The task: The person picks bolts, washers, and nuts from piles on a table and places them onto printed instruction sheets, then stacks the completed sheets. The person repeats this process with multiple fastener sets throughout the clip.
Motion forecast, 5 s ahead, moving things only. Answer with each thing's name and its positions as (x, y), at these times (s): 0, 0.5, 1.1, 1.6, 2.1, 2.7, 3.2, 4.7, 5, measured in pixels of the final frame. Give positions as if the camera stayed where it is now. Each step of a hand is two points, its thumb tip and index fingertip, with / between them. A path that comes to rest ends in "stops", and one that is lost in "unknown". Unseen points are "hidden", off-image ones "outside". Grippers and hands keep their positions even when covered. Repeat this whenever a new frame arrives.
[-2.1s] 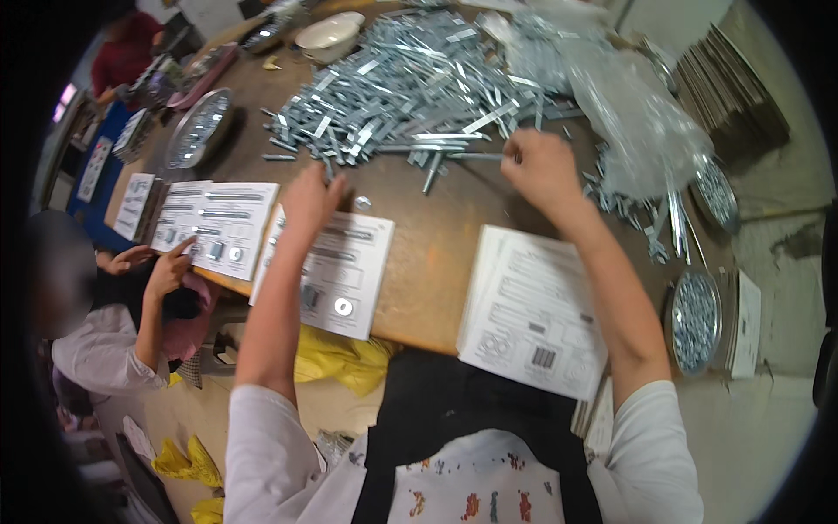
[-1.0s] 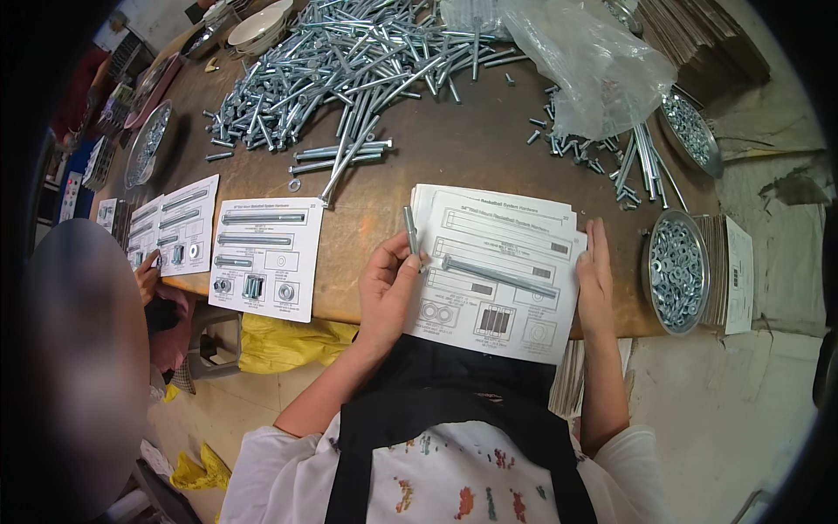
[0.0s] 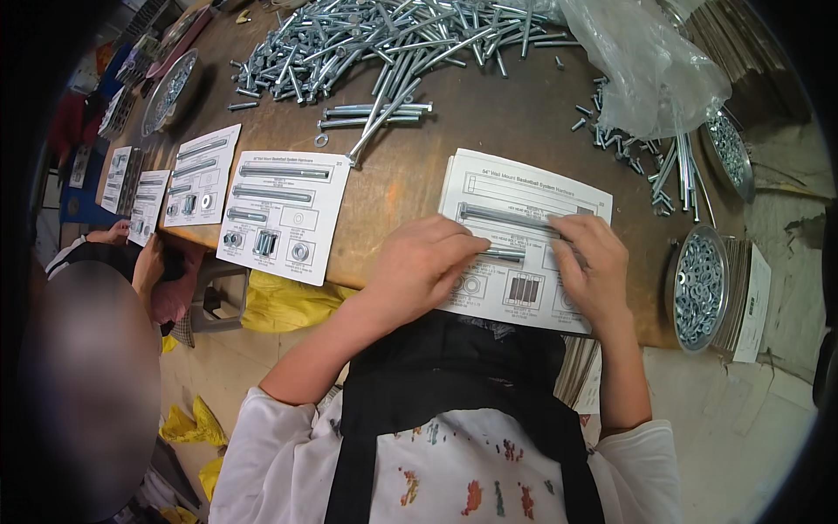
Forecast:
long steel bolt: hidden hidden hidden hidden (666, 173) (522, 192) (533, 202) stops
left hand: (467, 262)/(479, 243) (449, 264)/(449, 236) (456, 220)/(456, 203) (451, 212)/(450, 183) (416, 182)/(423, 170) (465, 187)/(469, 176) (477, 167)/(481, 156) (582, 137)/(590, 140) (581, 177)/(578, 167)
right hand: (550, 248)/(548, 227) (514, 264)/(511, 250) (579, 248)/(583, 234) (663, 183)/(665, 181) (666, 176)/(665, 179) (560, 208)/(552, 196) (606, 166)/(602, 157) (637, 164)/(629, 156) (634, 185)/(629, 172)

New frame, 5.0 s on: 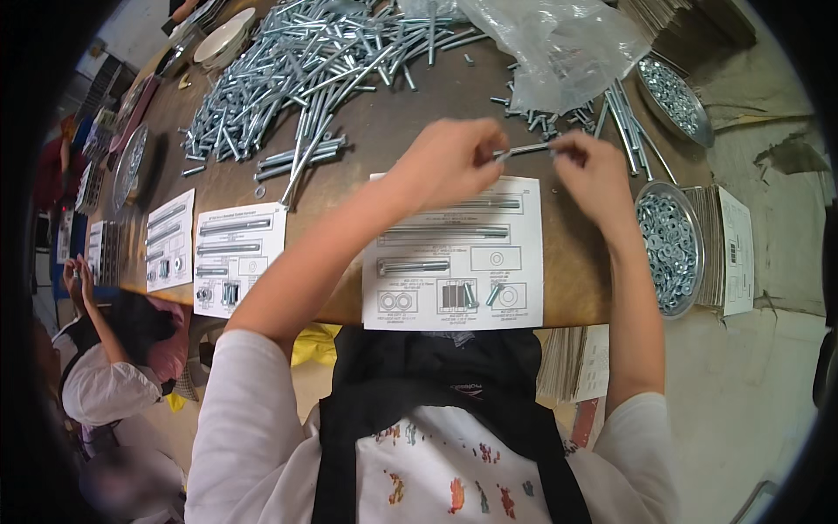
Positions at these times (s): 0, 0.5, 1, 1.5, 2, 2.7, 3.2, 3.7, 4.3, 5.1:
left hand: (492, 169)/(490, 160) (455, 314)/(451, 287) (458, 319)/(463, 269) (447, 321)/(445, 287) (441, 317)/(449, 303) (389, 193)/(392, 180) (379, 151)/(383, 149) (389, 155)/(393, 154) (391, 154)/(393, 153) (383, 151)/(385, 150)
right hand: (558, 161)/(551, 149) (496, 286)/(496, 278) (474, 290)/(473, 286) (471, 309)/(470, 277) (464, 313)/(457, 283) (465, 138)/(462, 106) (404, 79)/(384, 53) (374, 44)/(365, 38) (409, 32)/(412, 32) (440, 109)/(425, 95)

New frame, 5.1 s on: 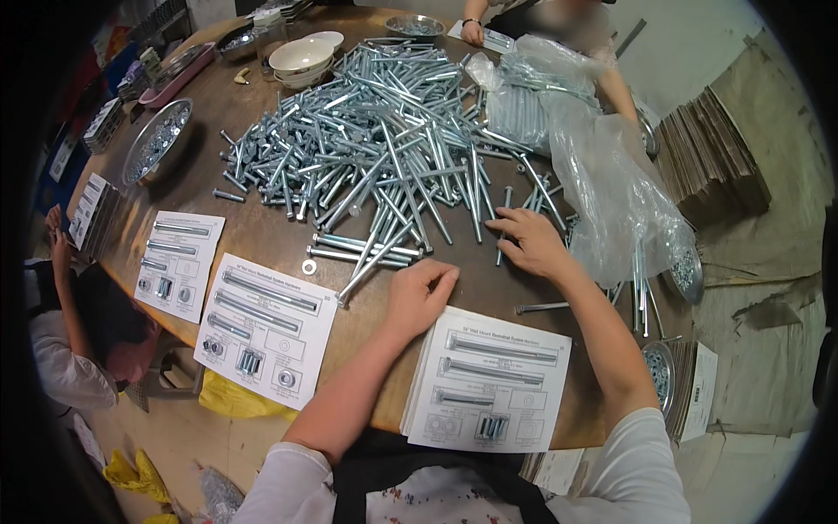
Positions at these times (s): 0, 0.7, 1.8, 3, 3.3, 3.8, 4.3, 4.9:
stack of steel washers: hidden hidden hidden hidden hidden hidden (621, 388) (597, 425)
left hand: (454, 272)/(453, 270) (457, 276)/(455, 274) (342, 419)/(344, 426) (318, 370)/(318, 367) (341, 380)/(341, 373) (421, 482)/(431, 471) (555, 498)/(559, 487) (599, 408)/(603, 408)
right hand: (504, 240)/(494, 220) (490, 169)/(491, 158) (468, 423)/(466, 410) (446, 429)/(442, 416) (445, 435)/(443, 409) (634, 416)/(636, 412) (613, 393)/(618, 397) (590, 428)/(612, 407)

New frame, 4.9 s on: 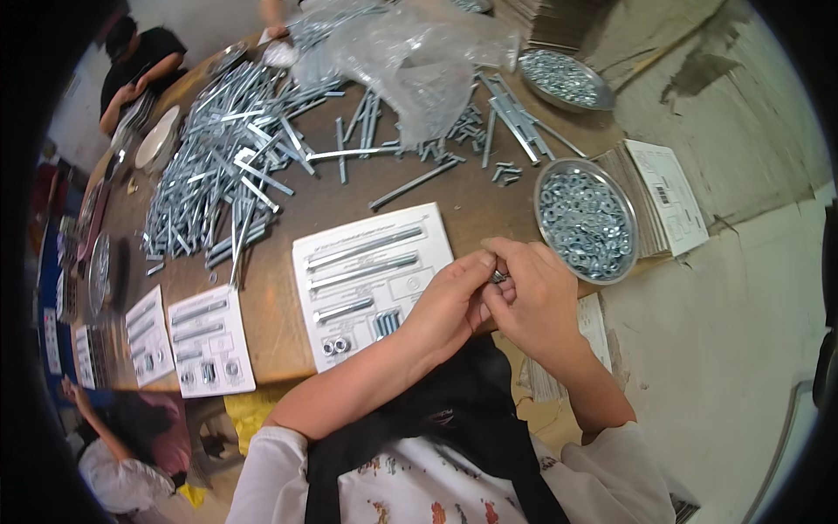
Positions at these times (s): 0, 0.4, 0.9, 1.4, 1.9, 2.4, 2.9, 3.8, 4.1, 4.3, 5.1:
instruction sheet with fasteners: (209, 341) (209, 341) (209, 341) (209, 341) (209, 341) (209, 341) (209, 341) (178, 356) (151, 360) (143, 363) (140, 363)
stack of steel washers: (498, 276) (469, 282) (462, 302) (467, 309) (438, 312) (419, 326) stops
few steel washers: hidden (460, 291) (453, 313) (446, 335) (441, 384) (419, 349) hidden hidden hidden hidden hidden
left hand: (487, 256)/(508, 256) (447, 269)/(474, 263) (454, 279)/(488, 275) (447, 302)/(481, 310) (429, 341)/(474, 360) (415, 319)/(450, 323) (399, 299)/(407, 276) (220, 335)/(207, 318) (177, 351)/(169, 340) (160, 357)/(156, 350) (319, 369)/(320, 354)
right hand: (493, 283)/(497, 245) (475, 299)/(470, 254) (472, 317)/(462, 240) (473, 323)/(464, 249) (446, 324)/(427, 290) (445, 335)/(446, 304) (606, 209)/(605, 199) (468, 197)/(465, 190) (467, 208)/(462, 199) (450, 202)/(446, 196) (462, 240)/(460, 230)

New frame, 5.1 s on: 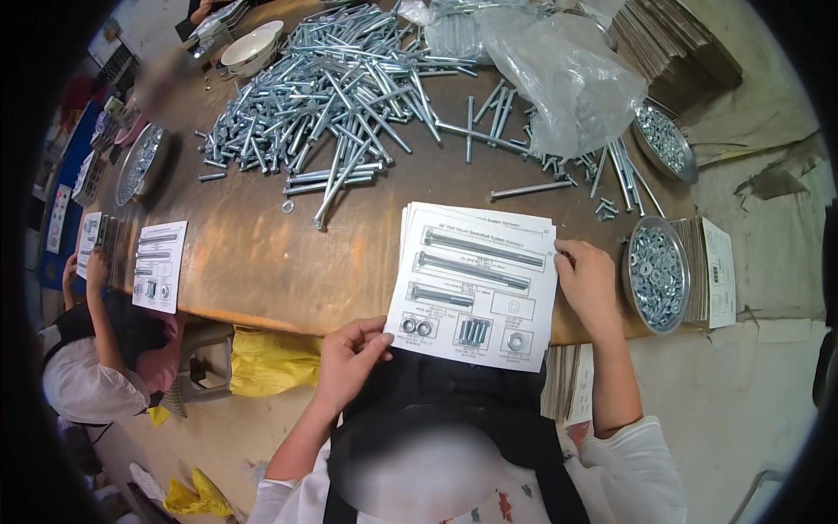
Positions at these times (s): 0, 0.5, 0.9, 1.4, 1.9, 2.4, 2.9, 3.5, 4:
printed instruction sheet: (474, 287) (474, 301) (379, 297) (245, 282) (224, 280) stops
printed instruction sheet: hidden (323, 317) (323, 317) (323, 317) (323, 317) (352, 306) (480, 278) stops
medium steel bolt: hidden hidden hidden hidden (294, 185) (348, 159) (496, 244) (463, 260) (478, 260)
left hand: (386, 336)/(388, 321) (383, 337)/(389, 318) (296, 340)/(300, 320) (195, 323)/(200, 312) (179, 335)/(178, 326) (331, 353)/(344, 323) (479, 332)/(494, 294) (307, 195)/(304, 187) (282, 185)/(281, 187)
right hand: (564, 256)/(562, 246) (567, 274)/(568, 268) (471, 238)/(473, 234) (302, 220)/(305, 219) (322, 197)/(317, 192) (395, 161)/(370, 148) (510, 248)/(506, 239) (469, 264)/(465, 260) (578, 254)/(571, 247)

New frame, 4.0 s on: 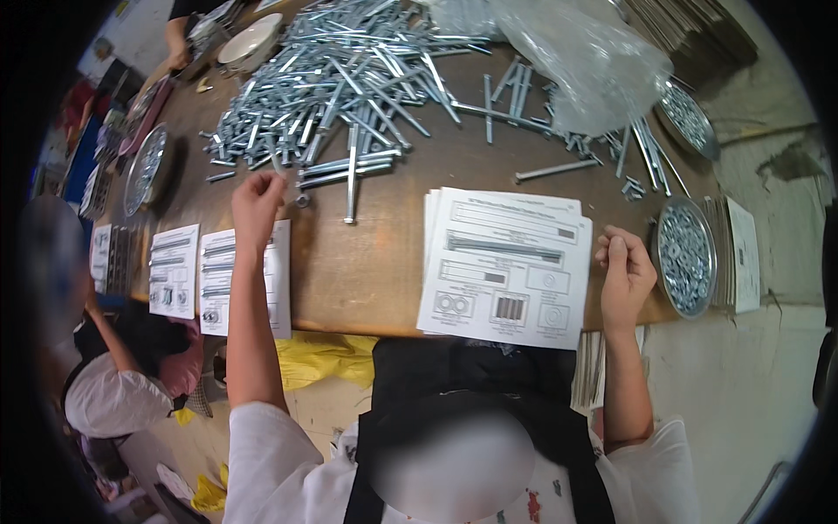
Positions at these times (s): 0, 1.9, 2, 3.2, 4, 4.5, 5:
long steel bolt: (557, 169) (539, 162) (539, 160) (513, 226) (509, 219) stops
short steel bolt: (278, 168) (465, 277) stops
bunch of small screws: hidden hidden hidden hidden (601, 168) (596, 190) (592, 200)
left hand: (290, 182)/(290, 183) (432, 207)/(434, 200) (432, 203)/(434, 196) (442, 224)/(444, 203) (375, 245)/(390, 225) (505, 183)/(509, 172) (564, 156)/(565, 155)
right hand: (605, 240)/(598, 232) (565, 173)/(566, 165) (566, 172)/(568, 166) (575, 245)/(580, 226) (596, 177)/(599, 164) (588, 194)/(588, 188) (588, 199)/(592, 196)

